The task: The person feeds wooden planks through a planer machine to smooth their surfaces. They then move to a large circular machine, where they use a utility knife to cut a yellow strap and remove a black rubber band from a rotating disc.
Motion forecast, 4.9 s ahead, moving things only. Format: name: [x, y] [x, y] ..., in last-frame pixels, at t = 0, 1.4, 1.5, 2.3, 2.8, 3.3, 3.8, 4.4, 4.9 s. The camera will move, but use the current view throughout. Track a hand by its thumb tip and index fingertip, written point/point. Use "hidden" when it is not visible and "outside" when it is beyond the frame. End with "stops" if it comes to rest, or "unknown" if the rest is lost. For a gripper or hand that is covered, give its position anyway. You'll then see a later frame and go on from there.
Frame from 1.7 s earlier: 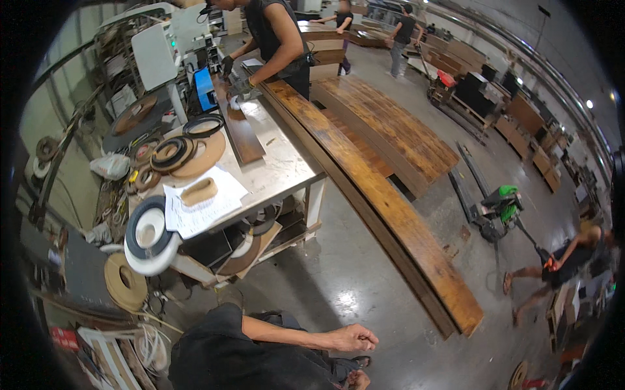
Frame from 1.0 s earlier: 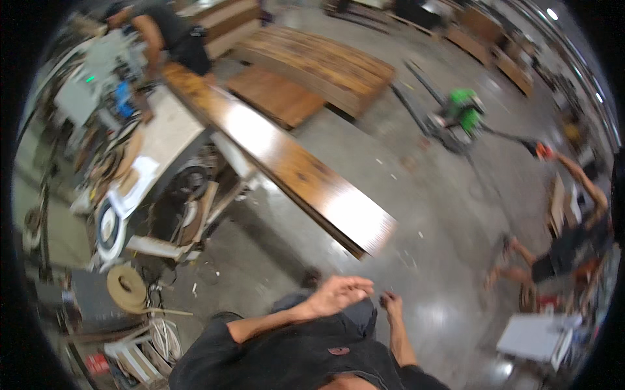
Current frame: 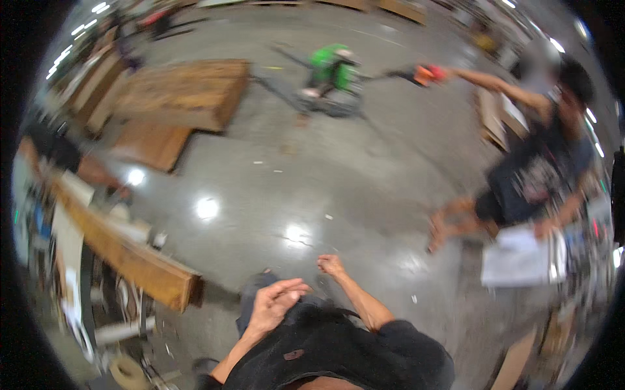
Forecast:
left hand: [298, 293]/[301, 281] [150, 136]/[152, 136] [146, 136]/[147, 136] [91, 137]/[92, 142] [64, 149]/[63, 153] [53, 167]/[51, 173] [54, 176]/[53, 184] stops
right hand: [319, 261]/[318, 260] [184, 134]/[185, 136] [159, 125]/[159, 129] [57, 113]/[51, 114] [73, 140]/[72, 144] [59, 143]/[58, 146] [38, 210]/[38, 214] [46, 238]/[48, 242] [45, 233]/[47, 239]

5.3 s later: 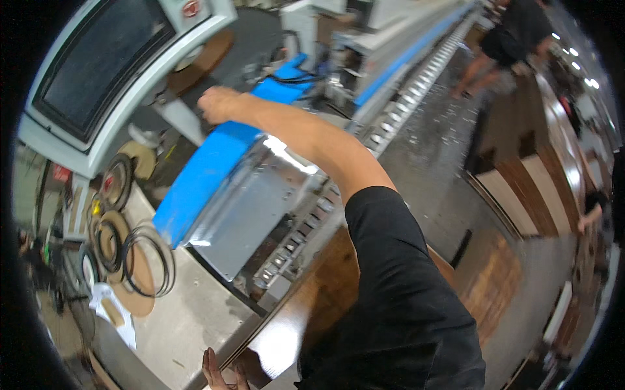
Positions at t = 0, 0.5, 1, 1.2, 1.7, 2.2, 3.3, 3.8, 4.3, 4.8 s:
long brown wooden plank: [298, 317] [273, 352] [262, 347] [262, 349] [221, 349] [198, 287] [224, 242] [232, 239] [243, 206] [233, 193]
left hand: [238, 370]/[213, 356] outside/[218, 378] outside/[209, 384] outside/[214, 388] outside [191, 371]/[166, 344] [230, 283]/[215, 261] [251, 240]/[240, 223] [287, 190]/[279, 168] [225, 255]/[217, 237]
right hand: [206, 118]/[208, 112] [323, 339]/[294, 308] [322, 323]/[280, 296] [320, 326]/[283, 303] [295, 331]/[268, 307] [289, 171]/[332, 151] [301, 144]/[333, 143] [318, 125]/[346, 126] [294, 161]/[311, 154] [289, 125]/[304, 125]

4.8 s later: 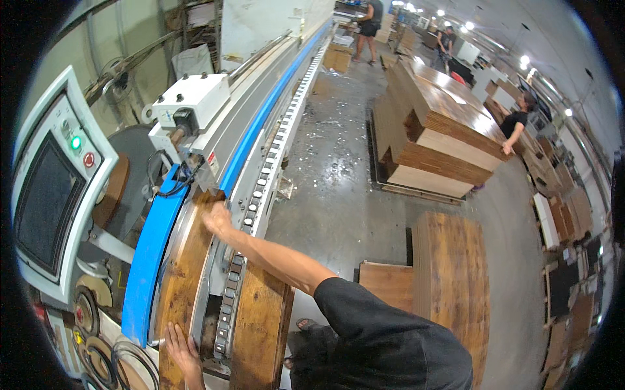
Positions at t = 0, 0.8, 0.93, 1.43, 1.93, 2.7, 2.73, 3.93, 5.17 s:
long brown wooden plank: [180, 288] [189, 310] [194, 301] [199, 284] [197, 279] [208, 255] [209, 252] [226, 215] hidden
left hand: [190, 336]/[178, 323] [201, 345]/[187, 333] [202, 335]/[189, 323] [209, 296]/[197, 286] [199, 352]/[185, 342] [214, 272]/[203, 261] [215, 268]/[203, 257] outside outside
right hand: [198, 219]/[211, 215] [219, 210]/[227, 202] [216, 235]/[219, 218] [218, 265]/[205, 247] [229, 236]/[221, 216] [259, 295]/[244, 279] [259, 295]/[245, 279] [144, 225]/[141, 218] [145, 230]/[144, 225]

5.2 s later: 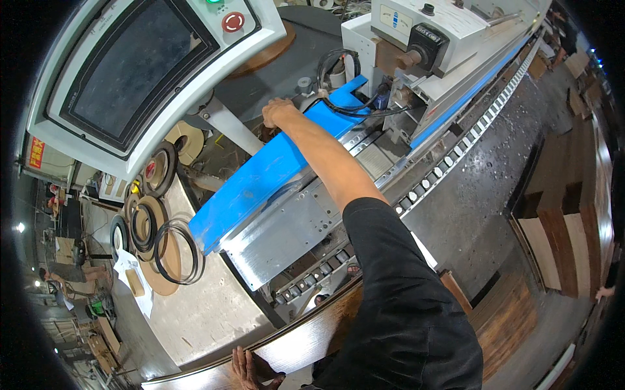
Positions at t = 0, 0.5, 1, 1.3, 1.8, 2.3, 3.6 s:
long brown wooden plank: [298, 341] [298, 341] [298, 341] [272, 364] [261, 362] [235, 296] [263, 230]
left hand: [283, 375]/[247, 352] [286, 377]/[249, 353] [249, 376]/[231, 353] [252, 387]/[221, 361] [233, 387]/[218, 369] [208, 352]/[192, 326] [254, 267]/[246, 249]
right hand: [269, 122]/[270, 114] [266, 124]/[269, 120] [252, 132]/[253, 118] [322, 346]/[293, 311] [340, 339]/[305, 318] [318, 257]/[290, 235] [317, 215]/[304, 190]

